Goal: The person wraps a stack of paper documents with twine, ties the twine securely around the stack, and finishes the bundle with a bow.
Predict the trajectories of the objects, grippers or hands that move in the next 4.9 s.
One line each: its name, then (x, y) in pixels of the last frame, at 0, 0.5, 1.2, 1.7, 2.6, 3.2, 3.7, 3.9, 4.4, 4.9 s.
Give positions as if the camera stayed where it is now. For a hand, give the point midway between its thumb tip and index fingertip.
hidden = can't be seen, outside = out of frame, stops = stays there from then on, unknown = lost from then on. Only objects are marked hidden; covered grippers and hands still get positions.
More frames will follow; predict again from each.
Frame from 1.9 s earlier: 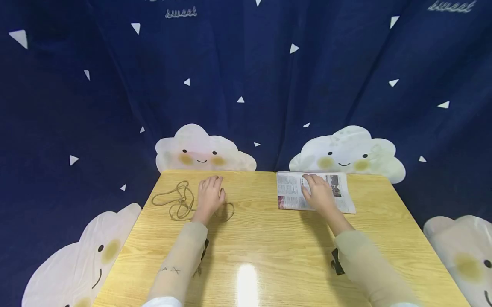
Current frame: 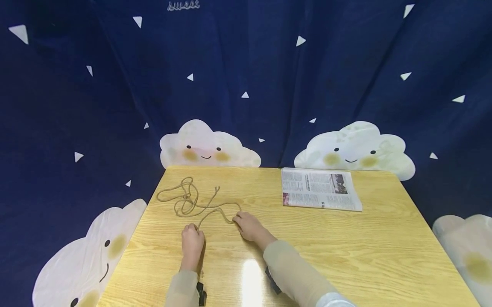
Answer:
tan twine: (192, 203) (198, 205) (233, 213) (253, 217) (254, 217) (255, 216) (261, 215) (266, 221) (284, 222) (292, 215)
left hand: (200, 231) (200, 231) (198, 228) (199, 224) (227, 218) (252, 237) (244, 234) (233, 230) (213, 219) (212, 215)
right hand: (238, 223) (251, 227) (269, 236) (282, 242) (270, 223) (265, 222) (271, 221) (283, 214) (342, 212) (372, 233)

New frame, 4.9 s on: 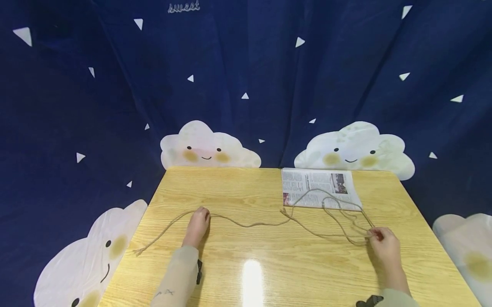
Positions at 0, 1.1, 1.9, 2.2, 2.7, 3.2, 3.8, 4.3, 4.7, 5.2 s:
tan twine: (292, 215) (293, 212) (292, 214) (292, 211) (299, 215) (302, 219) (302, 221) (305, 225) (303, 222) (303, 221)
left hand: (212, 216) (262, 231) (251, 221) (241, 210) (236, 207) (233, 211) (233, 215) stops
right hand: (372, 232) (312, 206) (301, 211) (310, 211) (334, 218) (340, 222) (324, 231) (355, 236) (361, 234) (338, 219)

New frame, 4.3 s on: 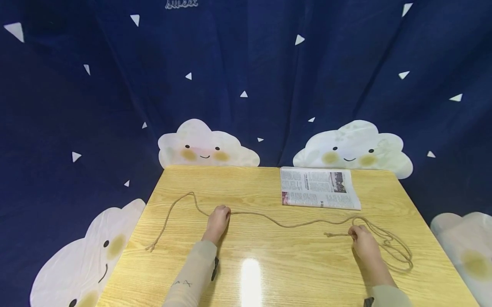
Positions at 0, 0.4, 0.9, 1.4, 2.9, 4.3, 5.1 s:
left hand: (232, 214) (232, 214) (235, 214) (233, 214) (236, 210) (238, 214) (263, 203)
right hand: (353, 235) (360, 233) (336, 218) (324, 220) (338, 223) (339, 219) (352, 200)

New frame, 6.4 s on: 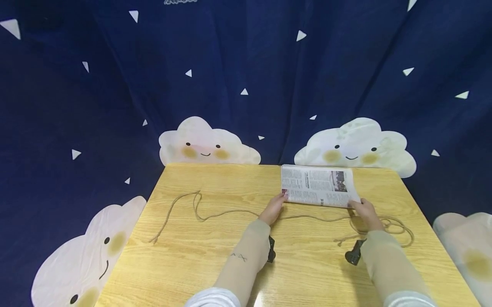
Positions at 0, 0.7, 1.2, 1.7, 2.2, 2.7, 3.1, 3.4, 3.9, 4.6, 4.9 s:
folded newspaper stack: (319, 186) (308, 188) (294, 193) (289, 199) (289, 209) (281, 216) (278, 219) stops
left hand: (289, 194) (269, 194) (270, 197) (272, 202) (267, 204) (259, 209) (255, 209) stops
right hand: (357, 200) (342, 204) (321, 215) (316, 218) unknown

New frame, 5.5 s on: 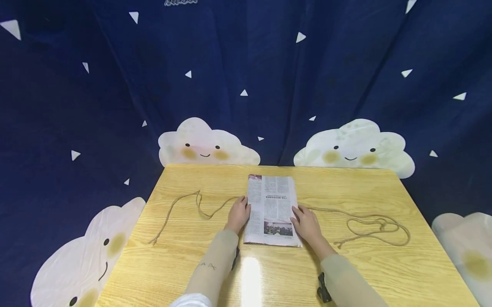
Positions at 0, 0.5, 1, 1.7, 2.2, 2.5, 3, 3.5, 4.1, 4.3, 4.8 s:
left hand: (251, 201) (250, 200) (251, 199) (249, 201) (247, 201) (235, 204) (199, 213) (206, 203) (253, 170) (272, 175) (287, 197)
right hand: (294, 212) (294, 210) (295, 210) (296, 210) (296, 213) (294, 220) (294, 224) stops

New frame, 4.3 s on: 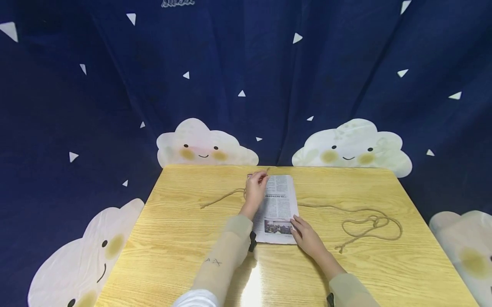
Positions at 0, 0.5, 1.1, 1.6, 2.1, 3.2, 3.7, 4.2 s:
tan twine: (309, 206) (308, 205) (308, 205) (308, 205) (308, 205) (306, 205) (306, 205) (294, 202)
left hand: (270, 175) (286, 197) (282, 207) (246, 196) (248, 196) (254, 202) stops

